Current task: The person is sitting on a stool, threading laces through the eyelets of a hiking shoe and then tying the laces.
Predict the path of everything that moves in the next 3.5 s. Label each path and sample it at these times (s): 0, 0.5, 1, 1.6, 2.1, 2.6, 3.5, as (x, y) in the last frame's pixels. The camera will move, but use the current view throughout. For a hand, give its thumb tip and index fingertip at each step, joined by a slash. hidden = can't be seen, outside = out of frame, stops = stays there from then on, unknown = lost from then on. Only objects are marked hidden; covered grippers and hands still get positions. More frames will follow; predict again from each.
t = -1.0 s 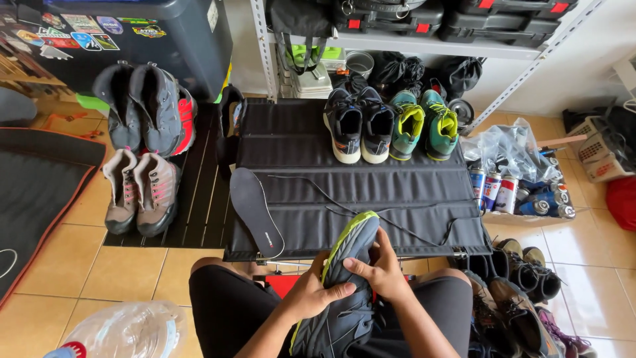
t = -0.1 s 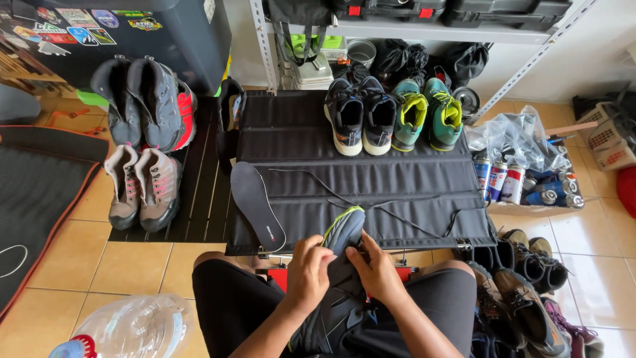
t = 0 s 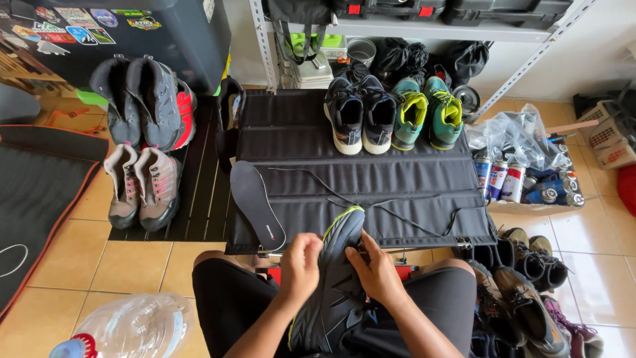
gray hiking shoe with lime green sole: (333, 285) (325, 285) (324, 283) (333, 290) (317, 220) (329, 237) (313, 219)
left hand: (315, 241)/(316, 244) (323, 222)/(311, 246) (318, 224)/(326, 233) (340, 277)/(337, 223) (290, 215)/(263, 193) (282, 222)/(272, 205) (289, 218)/(317, 210)
right hand: (348, 249)/(356, 230) (342, 256)/(355, 235) (344, 256)/(355, 233) (356, 249)/(351, 231) (372, 248)/(365, 234) (368, 261)/(371, 236) (323, 304)/(358, 251)

